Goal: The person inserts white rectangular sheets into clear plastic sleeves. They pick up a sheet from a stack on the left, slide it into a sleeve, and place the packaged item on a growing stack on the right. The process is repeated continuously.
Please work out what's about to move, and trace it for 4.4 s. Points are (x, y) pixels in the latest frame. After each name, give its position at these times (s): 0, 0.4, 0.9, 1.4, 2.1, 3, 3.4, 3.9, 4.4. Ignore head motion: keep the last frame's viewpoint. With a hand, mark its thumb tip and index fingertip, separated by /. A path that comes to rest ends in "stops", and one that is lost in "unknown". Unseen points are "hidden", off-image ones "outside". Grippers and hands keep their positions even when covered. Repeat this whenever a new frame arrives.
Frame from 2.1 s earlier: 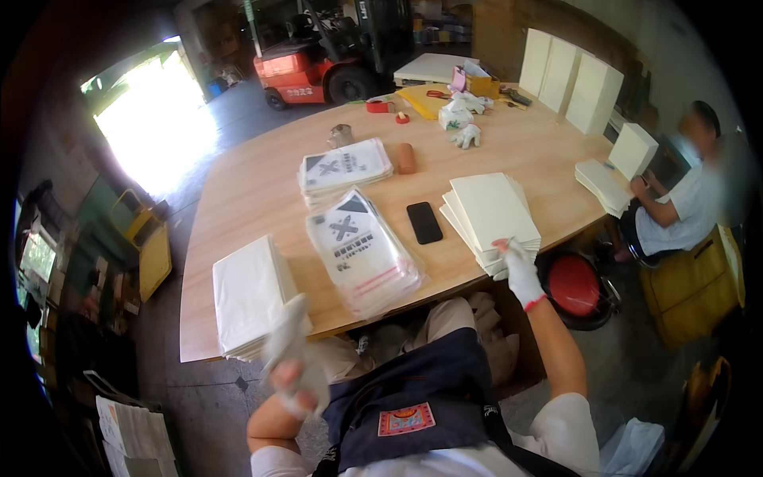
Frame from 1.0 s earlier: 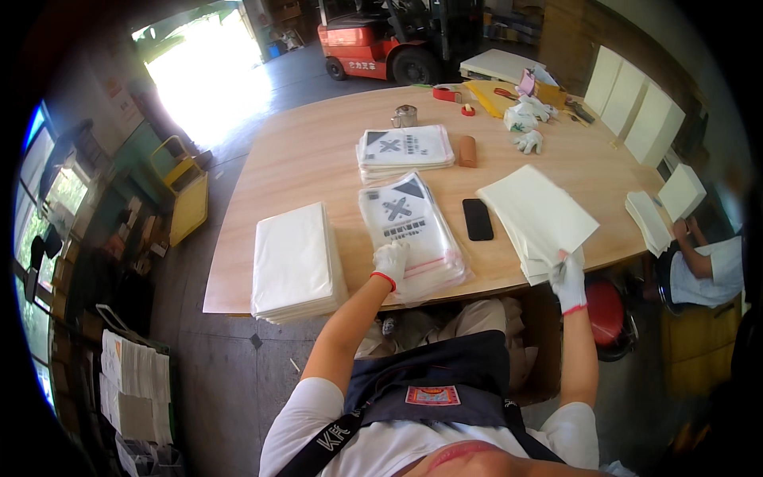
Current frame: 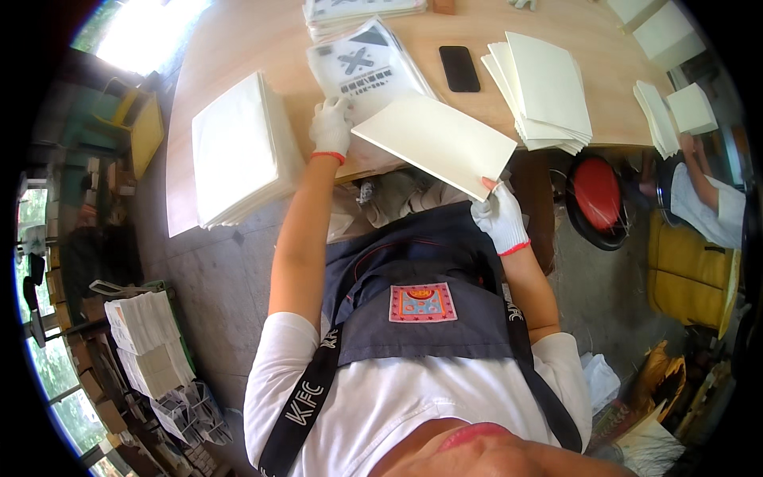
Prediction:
cream rectangular sheet: (438, 143) (439, 140) (439, 144) (419, 151) (389, 130) (387, 112) (380, 114) (381, 114) (376, 119)
clear printed plastic sleeve: (372, 86) (371, 88) (375, 84) (358, 88) (376, 111) (381, 105) (375, 106) (377, 107) (375, 117)
left hand: (343, 119)/(350, 106) (344, 116)/(358, 97) (352, 133)/(366, 111) (394, 152)/(387, 138) (369, 168)/(385, 162) (404, 187)/(408, 184) (364, 176)/(371, 180) (362, 187)/(367, 186) (348, 196)/(354, 176)
right hand: (485, 180)/(480, 175) (484, 177)/(477, 174) (479, 185)/(473, 181) (441, 208)/(436, 197) (406, 171)/(405, 163) (410, 151)/(405, 152) (395, 182)/(391, 182) (375, 193)/(374, 185) (502, 201)/(507, 193)

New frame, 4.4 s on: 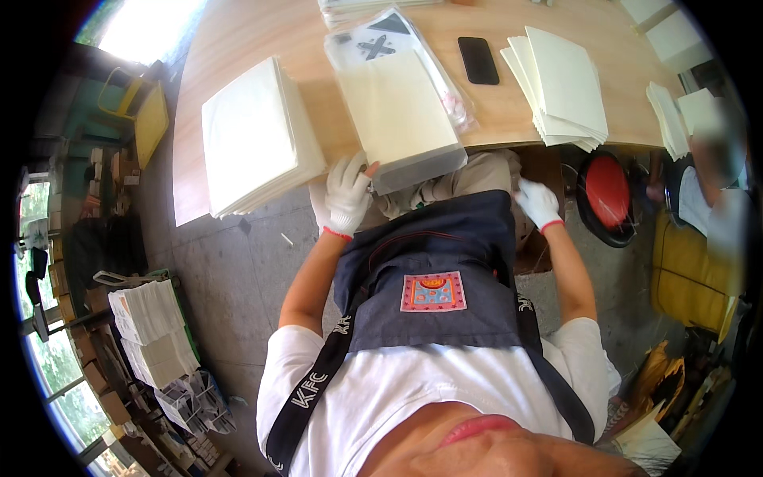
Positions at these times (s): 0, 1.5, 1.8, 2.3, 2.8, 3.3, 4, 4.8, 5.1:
cream rectangular sheet: (396, 107) (244, 128) stops
clear printed plastic sleeve: (395, 105) (244, 128) stops
cream rectangular sheet: (566, 78) (566, 78) (569, 82) (549, 96) (483, 141) (451, 141) (444, 144) (389, 96) (399, 90)
clear printed plastic sleeve: hidden hidden (416, 113) (406, 111) (385, 73) (385, 68) (389, 86) (386, 88) (396, 85)
left hand: (365, 184)/(372, 164) (210, 226)/(203, 212) (314, 225)/(313, 207) (393, 111)/(388, 102) (367, 109)/(372, 95) (356, 103)/(364, 93) (408, 126)/(387, 111) (415, 171)/(420, 168) (415, 173)/(419, 169)
right hand: (517, 194)/(522, 187) (386, 102)/(381, 115) (553, 115)/(543, 119) (554, 140)/(544, 143) (544, 165)/(531, 151) (496, 175)/(491, 161) (483, 190)/(474, 185) (453, 170)/(408, 165) (558, 401)/(510, 421)

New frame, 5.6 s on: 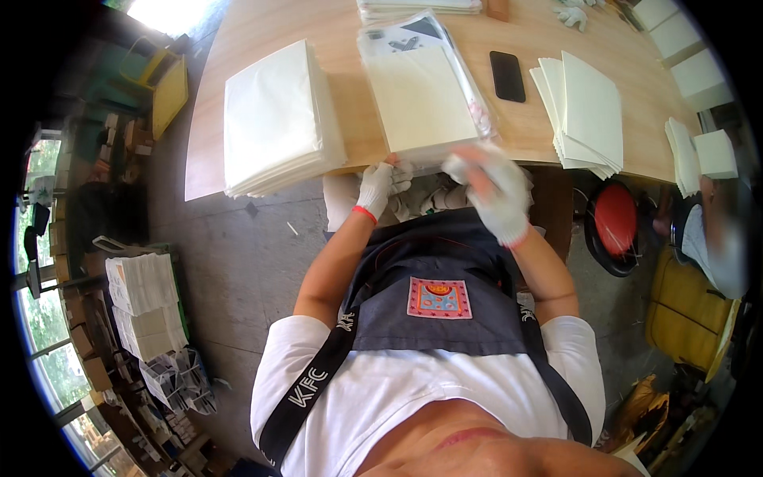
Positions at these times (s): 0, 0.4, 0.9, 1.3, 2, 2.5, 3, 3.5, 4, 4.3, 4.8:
cream rectangular sheet: (421, 100) (420, 101) (421, 108) (420, 106) (405, 120) (267, 114) stops
clear printed plastic sleeve: (420, 94) (419, 96) (419, 106) (418, 100) (404, 117) (267, 114) stops
cream rectangular sheet: (593, 106) (593, 106) (593, 106) (593, 106) (593, 106) (593, 106) (596, 111) (584, 124) (583, 125) (514, 149) (480, 145)
left hand: (392, 155)/(400, 164) (390, 169)/(395, 171) (383, 178)/(387, 179) (398, 175)/(396, 174) (373, 161)/(371, 157) (229, 178)/(221, 164) (325, 219)/(325, 204) (419, 114)/(417, 102) (407, 107)/(411, 93) (396, 108)/(403, 96) (395, 104)/(405, 96)
right hand: (468, 187)/(455, 173) (402, 175)/(407, 166) (554, 209)/(555, 206) (470, 169)/(472, 157) (455, 164)/(448, 164) (323, 127)/(329, 143) (568, 138)/(571, 129) (572, 174)/(579, 172) (596, 168)/(592, 167) (567, 179)/(559, 164) (524, 182)/(520, 174)

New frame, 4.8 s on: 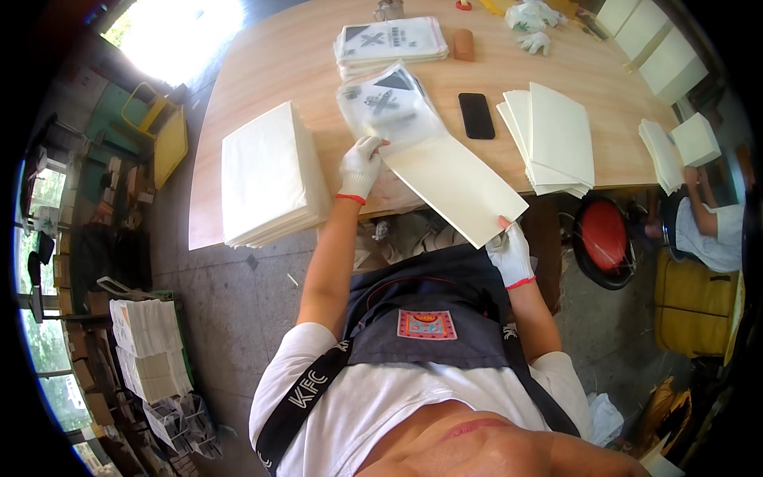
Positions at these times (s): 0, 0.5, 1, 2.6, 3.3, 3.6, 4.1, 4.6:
cream rectangular sheet: (455, 186) (455, 189) (461, 187) (416, 206) (421, 191) (404, 160) stops
clear printed plastic sleeve: (395, 122) (395, 124) (393, 123) (381, 159) (402, 159) (398, 152) (398, 155) (401, 163)
left hand: (375, 156)/(383, 147) (378, 171)/(377, 161) (390, 150)/(395, 142) (406, 208)/(422, 200) (417, 233)/(424, 228) (416, 229)/(422, 226) (382, 226)/(387, 229) (371, 232)/(370, 229)
right hand: (502, 215)/(498, 208) (495, 228)/(490, 218) (511, 211)/(504, 200) (458, 239)/(453, 238) (450, 238)/(446, 232) (438, 206)/(429, 201) (394, 232)/(395, 224) (539, 245)/(543, 243)

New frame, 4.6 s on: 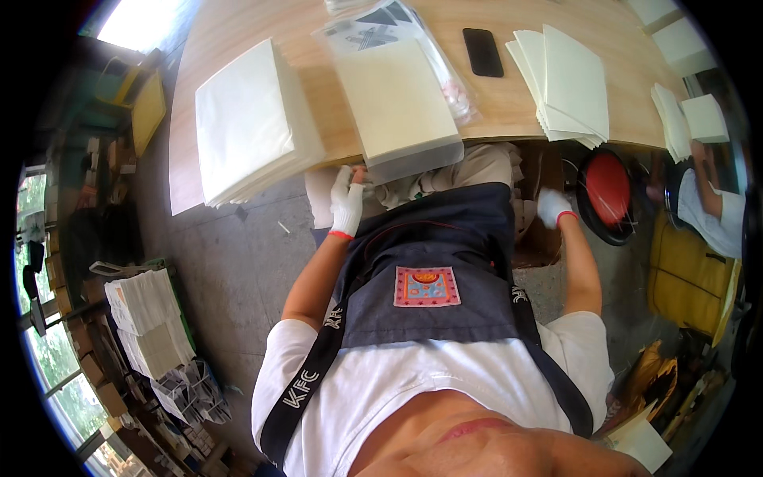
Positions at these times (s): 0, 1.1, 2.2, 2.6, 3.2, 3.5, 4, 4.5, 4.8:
cream rectangular sheet: (396, 103) (355, 108) (238, 122) stops
clear printed plastic sleeve: (395, 100) (354, 106) (238, 122) stops
cream rectangular sheet: (577, 79) (577, 79) (573, 80) (560, 102) (524, 104) (456, 140) (444, 126) (431, 136) (435, 145)
clear printed plastic sleeve: (401, 62) (401, 62) (401, 62) (394, 72) (393, 70) (386, 64) (366, 70) (369, 78) (375, 88)
left hand: (364, 177)/(363, 173) (320, 165)/(314, 154) (323, 193)/(327, 183) (381, 105)/(380, 95) (363, 105)/(369, 93) (360, 108)/(367, 97) (355, 114)/(365, 99) (372, 125)/(357, 110) (431, 155)/(431, 134)
right hand: (541, 189)/(546, 187) (418, 141)/(411, 147) (548, 102)/(553, 97) (547, 157)/(553, 159) (569, 147)/(564, 134) (507, 162)/(499, 149) (501, 152)/(496, 144) (479, 174)/(473, 174) (477, 187)/(470, 184)

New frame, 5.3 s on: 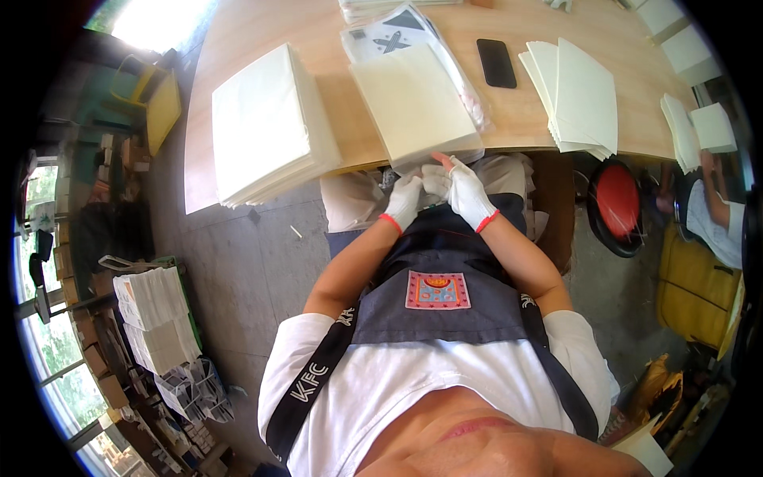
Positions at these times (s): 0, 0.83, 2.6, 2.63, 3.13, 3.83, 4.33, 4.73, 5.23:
cream rectangular sheet: (414, 103) (412, 109) (256, 123) stops
clear printed plastic sleeve: (411, 97) (412, 105) (256, 123) stops
cream rectangular sheet: (587, 93) (587, 93) (587, 93) (587, 93) (587, 92) (464, 97) (485, 143) (467, 153) (462, 141)
left hand: (423, 173)/(428, 172) (371, 177)/(373, 172) (265, 230)/(261, 220) (278, 230)/(275, 220) (395, 160)/(401, 153) (408, 89)/(396, 59) (405, 108)/(404, 92) (383, 107)/(389, 95) (381, 103)/(384, 94)
right hand: (448, 161)/(436, 155) (554, 222)/(555, 220) (515, 115)/(504, 117) (547, 125)/(538, 127) (614, 135)/(612, 138) (530, 129)/(533, 115) (545, 159)/(536, 148) (523, 168)/(515, 157) (520, 167)/(517, 161)

